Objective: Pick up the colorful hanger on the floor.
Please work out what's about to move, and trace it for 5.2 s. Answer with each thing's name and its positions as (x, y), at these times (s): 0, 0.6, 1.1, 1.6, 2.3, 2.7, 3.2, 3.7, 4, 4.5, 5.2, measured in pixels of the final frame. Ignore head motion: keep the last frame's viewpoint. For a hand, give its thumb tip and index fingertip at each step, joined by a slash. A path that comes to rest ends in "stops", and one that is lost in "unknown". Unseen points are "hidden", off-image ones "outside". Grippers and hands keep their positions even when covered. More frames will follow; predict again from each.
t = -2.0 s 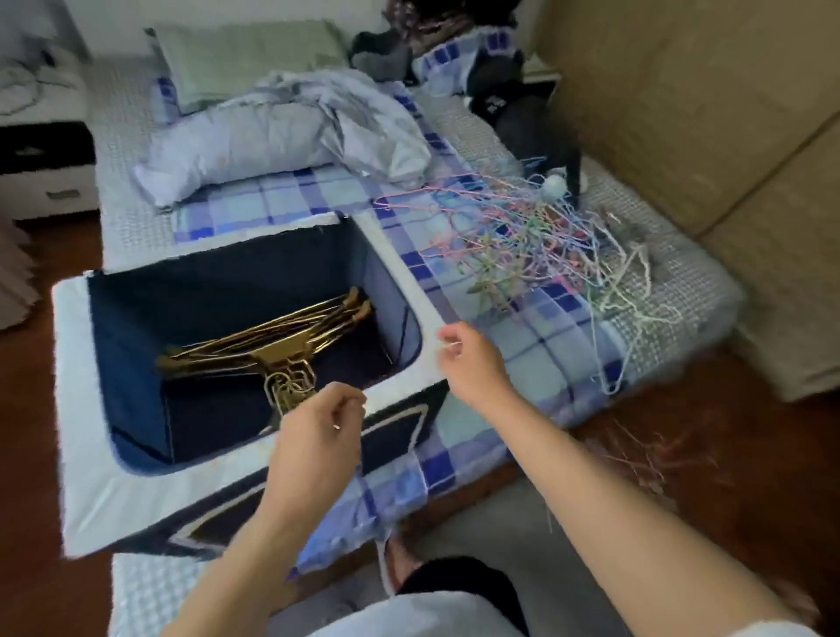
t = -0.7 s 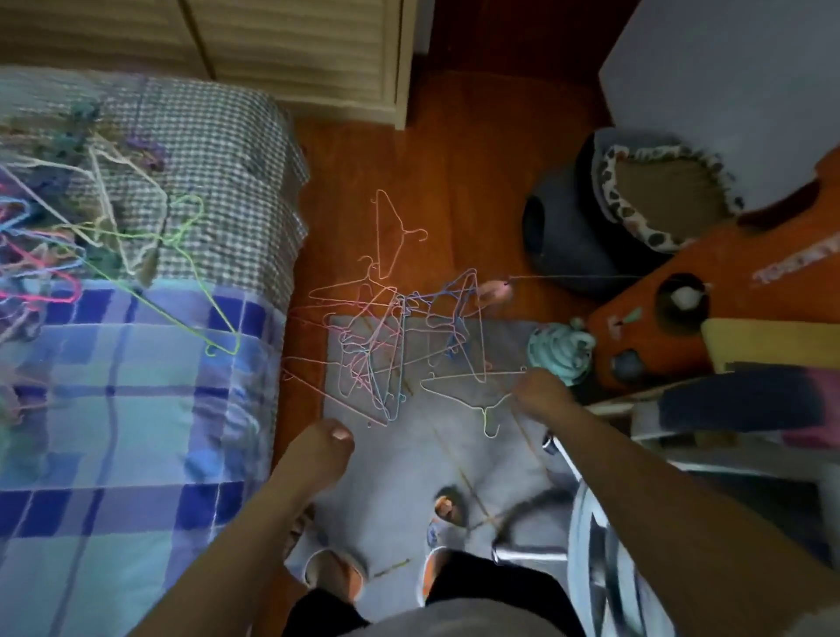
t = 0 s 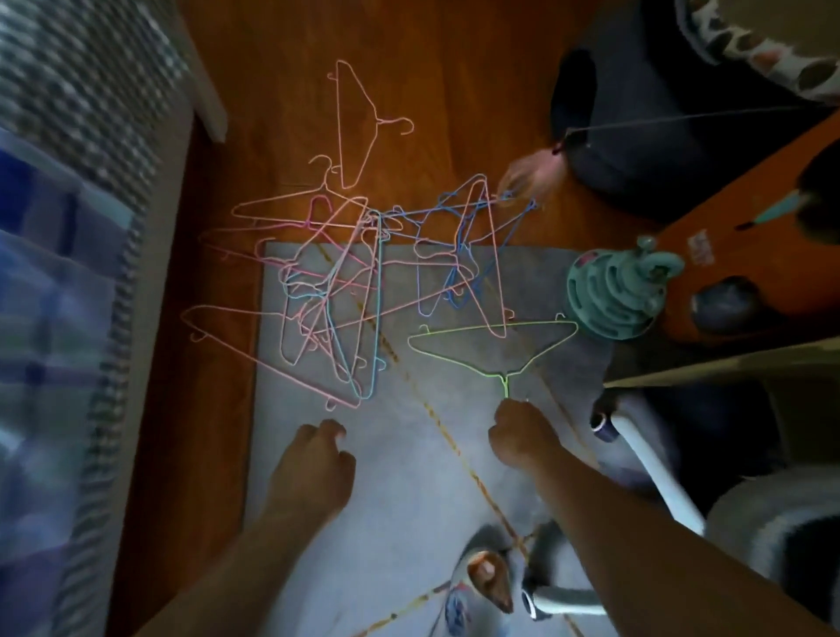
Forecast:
green hanger: (496, 348) (485, 361) (405, 236) (243, 257) (237, 282) (220, 293) (225, 266) (249, 251) (276, 277) (295, 266) (330, 245)
light pink hanger: (328, 269) (328, 269) (328, 269) (328, 269) (328, 269) (328, 269) (339, 258) (362, 204) (368, 226) (342, 239) (340, 248)
turquoise hanger: (354, 305) (354, 305) (354, 305) (354, 305) (350, 317) (353, 331) stops
left hand: (345, 446)/(342, 423) (346, 360)/(346, 348) (373, 291)/(382, 283) (252, 286)/(260, 283) (231, 287)/(242, 285) (212, 295)/(224, 288) (224, 272)/(235, 267) (250, 256)/(262, 263) (266, 261)/(280, 261) (294, 249)/(308, 251) (322, 271)/(332, 279)
right hand: (501, 423)/(501, 422) (487, 393)/(487, 388) (405, 237)/(401, 247) (365, 339)/(372, 330) (357, 354)/(360, 346) (316, 341)/(319, 337) (343, 290)/(347, 274) (379, 247)/(371, 258) (371, 264)/(368, 288) (344, 272)/(329, 288) (339, 228)/(330, 208)

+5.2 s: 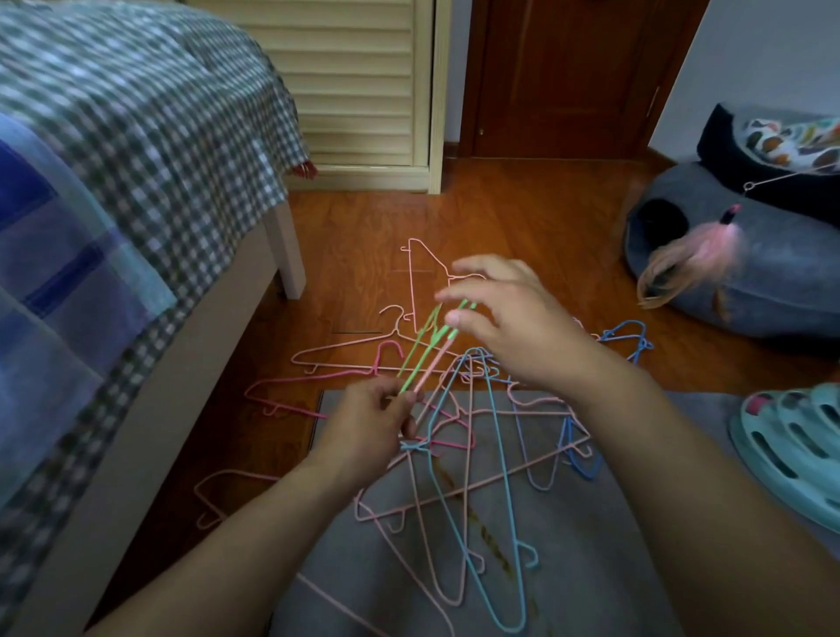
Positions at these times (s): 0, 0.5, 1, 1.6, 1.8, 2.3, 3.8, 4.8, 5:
green hanger: (420, 357) (451, 387) (479, 368) (530, 442) (443, 476) (419, 475) (328, 462) (253, 522) (244, 534)
light pink hanger: (430, 368) (406, 387) (387, 475) (405, 423) (431, 493) (409, 494) (314, 472) (240, 540) (228, 537)
turquoise hanger: (475, 479) (475, 479) (475, 479) (475, 479) (475, 479) (475, 479) (473, 369) (260, 537) (241, 526)
left hand: (410, 391)/(424, 403) (452, 369)/(450, 340) (409, 355)/(414, 366) (405, 341)/(412, 355) (433, 336)/(450, 354) (358, 335)/(388, 345) (284, 288)/(310, 299) (253, 327)/(270, 332) (232, 341)/(248, 342)
right hand: (448, 310)/(433, 288) (463, 290)/(477, 327) (542, 279)/(540, 311) (535, 275)/(519, 300) (427, 284)/(433, 334) (365, 334)/(361, 350) (498, 431)/(486, 444) (409, 549)/(394, 523) (404, 561)/(400, 544)

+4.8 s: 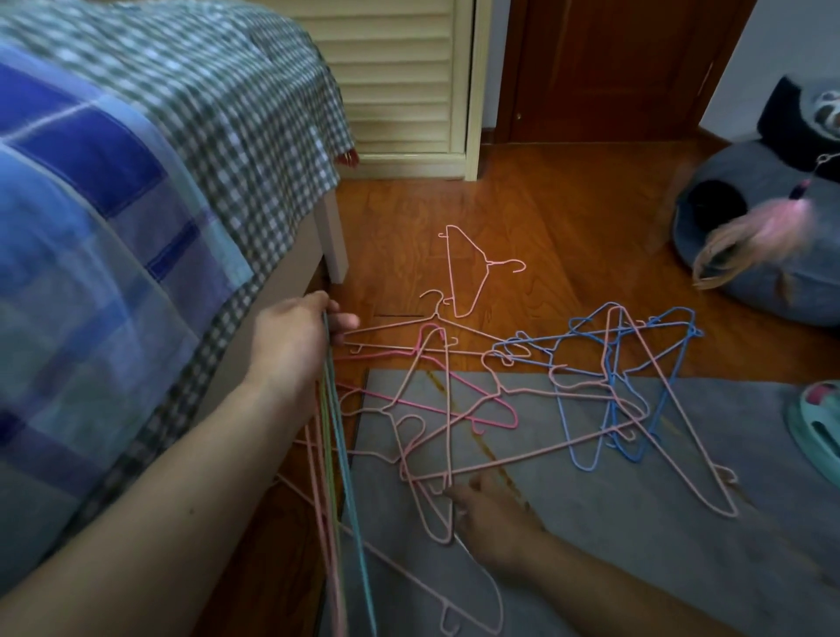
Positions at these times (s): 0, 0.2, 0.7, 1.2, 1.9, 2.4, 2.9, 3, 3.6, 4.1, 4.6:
green hanger: (328, 473) (318, 484) (341, 437) (445, 399) (426, 423) (367, 445) (369, 450) (365, 452) (365, 434) (372, 421) (385, 422)
light pink hanger: (320, 486) (307, 484) (332, 444) (438, 399) (418, 427) (358, 449) (360, 454) (356, 456) (356, 437) (362, 425) (377, 426)
turquoise hanger: (345, 479) (321, 471) (344, 437) (481, 391) (453, 429) (384, 450) (385, 462) (386, 466) (396, 449) (383, 426) (393, 424)
light pink hanger: (425, 427) (425, 427) (470, 369) (478, 330) (440, 420) (386, 439) (382, 444) (378, 446) (382, 428) (386, 416) (405, 418)
light pink hanger: (394, 519) (394, 519) (394, 519) (394, 519) (394, 519) (394, 519) (438, 575) (483, 613) (522, 568) (503, 256) (401, 375)
left hand: (325, 298)/(340, 303) (305, 312)/(318, 313) (341, 314)/(354, 323) (406, 246)/(436, 264) (383, 255)/(400, 270) (354, 289)/(368, 300) (353, 300)/(363, 303) (361, 303)/(368, 303) (366, 295)/(372, 301) (370, 281)/(375, 282) (360, 291)/(370, 287)
right hand: (459, 515)/(443, 492) (453, 526)/(448, 512) (525, 415)/(516, 407) (513, 410)/(499, 413) (503, 450)/(512, 479) (518, 511)/(507, 492) (538, 521)/(528, 509) (565, 515)/(563, 510) (564, 439)/(562, 438) (548, 351)/(531, 357) (447, 461)/(438, 445)

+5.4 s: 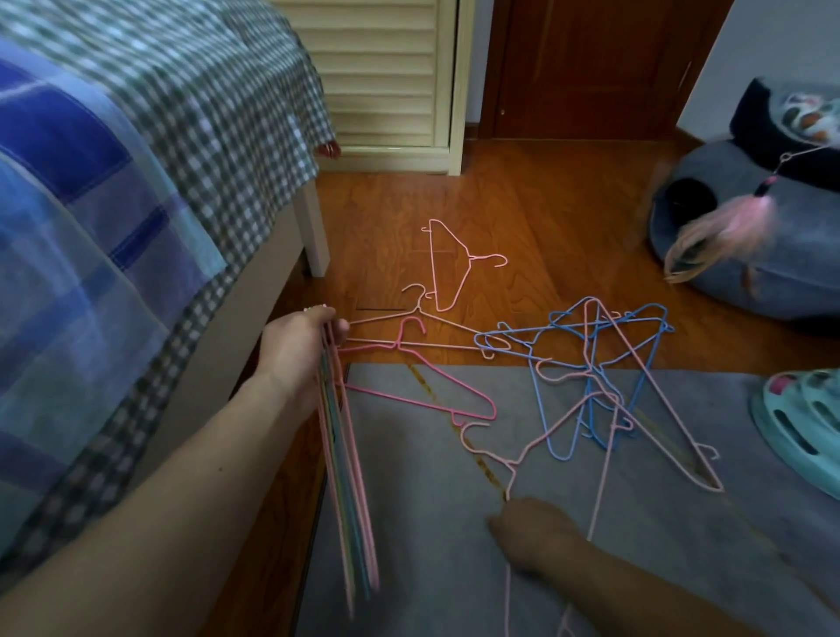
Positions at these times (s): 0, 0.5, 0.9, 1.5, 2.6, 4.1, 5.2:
green hanger: (337, 460) (331, 461) (364, 438) (365, 436) (463, 351) (448, 329) (451, 340)
light pink hanger: (331, 464) (324, 465) (357, 442) (356, 440) (458, 353) (441, 331) (444, 342)
turquoise hanger: (346, 460) (339, 461) (374, 432) (373, 429) (474, 343) (454, 326) (458, 338)
light pink hanger: (354, 457) (349, 457) (382, 434) (381, 431) (481, 350) (461, 331) (467, 341)
light pink hanger: (361, 457) (357, 454) (389, 431) (374, 426) (501, 336) (478, 308) (482, 325)
light pink hanger: (558, 499) (502, 458) (404, 437) (386, 428) (518, 328) (476, 317) (485, 327)
light pink hanger: (637, 391) (637, 391) (637, 391) (637, 391) (630, 352) (464, 338) (484, 333)
left hand: (335, 312)/(342, 318) (343, 306)/(349, 320) (353, 284)/(379, 297) (398, 290)/(407, 294) (473, 268)/(481, 271) (498, 232)/(504, 239) (466, 246)/(474, 254)
right hand: (492, 519)/(507, 517) (471, 442)/(473, 445) (403, 431)/(395, 427) (426, 370)/(428, 384) (578, 373)/(580, 370) (462, 288)/(461, 291) (573, 419)/(582, 417)

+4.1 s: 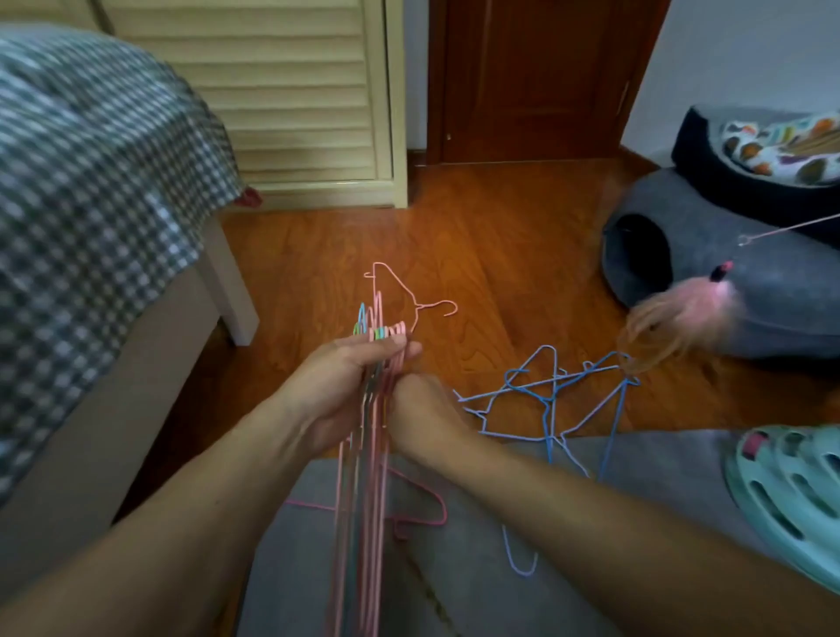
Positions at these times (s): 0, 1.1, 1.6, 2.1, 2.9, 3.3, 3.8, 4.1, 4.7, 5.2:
green hanger: (350, 479) (364, 477) (357, 479) (343, 458) (334, 467) (323, 469) (323, 485) (325, 485) (334, 450) (374, 485)
light pink hanger: (341, 483) (355, 480) (348, 483) (335, 462) (326, 471) (315, 473) (315, 489) (317, 488) (326, 454) (363, 490)
turquoise hanger: (358, 473) (374, 471) (368, 479) (352, 457) (344, 462) (331, 469) (331, 485) (333, 485) (341, 449) (382, 485)
light pink hanger: (367, 479) (385, 474) (376, 475) (362, 455) (352, 459) (340, 466) (340, 483) (342, 481) (349, 442) (390, 480)
light pink hanger: (373, 479) (391, 474) (381, 475) (368, 454) (359, 456) (346, 463) (345, 480) (347, 479) (354, 440) (396, 480)
light pink hanger: (378, 475) (397, 472) (386, 473) (375, 452) (366, 453) (351, 461) (351, 478) (352, 476) (359, 437) (401, 477)
light pink hanger: (383, 466) (404, 466) (391, 470) (380, 451) (370, 451) (355, 458) (355, 475) (357, 474) (363, 434) (404, 475)
dark blue hanger: (577, 420) (576, 433) (577, 393) (472, 317) (371, 430) (361, 468) (364, 492) (365, 486) (374, 448) (419, 476)
pale blue hanger: (538, 405) (538, 405) (538, 405) (538, 405) (538, 405) (538, 405) (538, 405) (538, 405) (452, 307) (423, 463)
pale blue hanger: (521, 453) (521, 453) (521, 453) (521, 453) (521, 453) (527, 465) (542, 511) stops
left hand: (410, 339)/(420, 343) (378, 346)/(390, 355) (366, 332)/(381, 346) (328, 324)/(352, 329) (320, 325)/(329, 325) (326, 339)/(338, 336) (341, 353)/(354, 359) (341, 352)/(355, 357) (342, 320)/(353, 322) (372, 359)/(387, 345)
right hand: (378, 398)/(382, 393) (534, 515)/(544, 506) (552, 417)/(556, 434) (479, 374)/(481, 394) (407, 491)/(416, 503) (546, 535)/(548, 530) (573, 514)/(566, 483) (582, 520)/(579, 501) (473, 291)/(481, 309) (359, 300)/(372, 333)

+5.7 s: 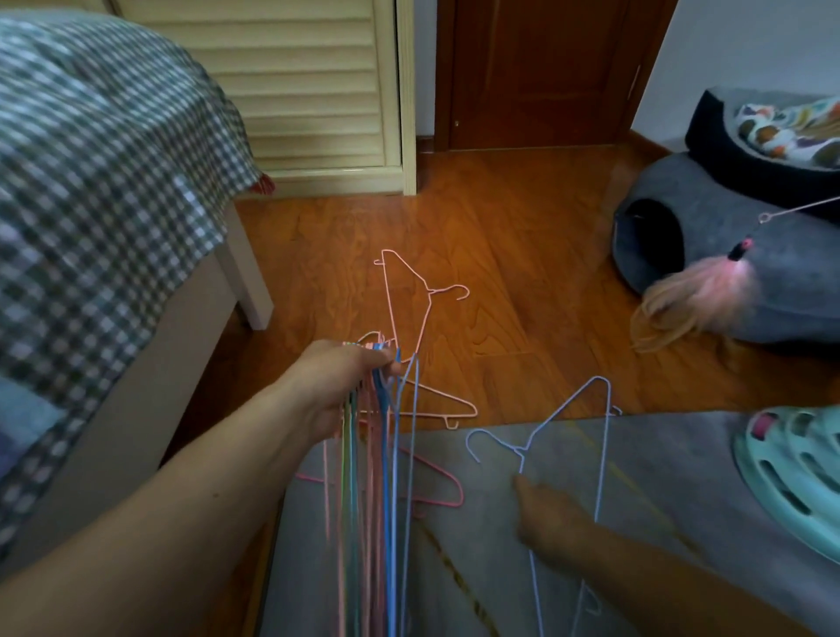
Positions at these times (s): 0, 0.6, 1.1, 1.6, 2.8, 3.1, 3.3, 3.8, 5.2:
green hanger: (346, 493) (331, 463) (309, 463) (303, 451) (309, 484) (228, 508) (217, 509) (261, 466) (269, 445)
light pink hanger: (335, 496) (323, 467) (300, 467) (291, 455) (299, 489) (215, 514) (204, 515) (251, 471) (258, 450)
turquoise hanger: (354, 493) (340, 462) (316, 462) (311, 450) (324, 483) (240, 507) (227, 508) (271, 465) (283, 444)
light pink hanger: (366, 489) (351, 458) (326, 458) (320, 448) (335, 480) (251, 503) (239, 504) (282, 461) (297, 439)
light pink hanger: (373, 489) (357, 455) (333, 458) (326, 447) (343, 479) (260, 502) (248, 502) (291, 460) (307, 438)
light pink hanger: (378, 486) (364, 452) (338, 455) (331, 445) (349, 476) (267, 498) (256, 499) (297, 457) (318, 435)
light pink hanger: (382, 483) (369, 449) (342, 452) (335, 442) (355, 473) (273, 495) (261, 495) (304, 454) (327, 431)
dark blue hanger: (390, 493) (378, 460) (349, 460) (343, 449) (363, 480) (281, 502) (270, 502) (314, 454) (336, 430)
pale blue hanger: (404, 486) (379, 451) (352, 449) (346, 437) (361, 470) (272, 493) (259, 495) (304, 446) (320, 418)
pale blue hanger: (567, 493) (491, 324) (403, 244) (441, 248) (401, 469) (272, 495) (258, 496) (306, 448) (332, 417)
hot pink hanger: (361, 466) (361, 466) (361, 466) (361, 466) (361, 466) (361, 466) (348, 461) (369, 347) (417, 435)
left hand: (391, 358)/(397, 370) (356, 337)/(362, 349) (336, 344)/(341, 359) (323, 351)/(328, 362) (326, 363)/(335, 364) (271, 364)/(259, 381) (240, 365)/(241, 379) (270, 338)/(287, 349) (332, 324)/(332, 338)
right hand: (520, 523)/(521, 476) (529, 324)/(528, 314) (463, 221)/(470, 262) (499, 189)/(501, 245) (349, 398)/(335, 360) (443, 496)/(425, 462) (446, 495)/(434, 471) (456, 302)/(450, 295) (483, 311)/(470, 327)

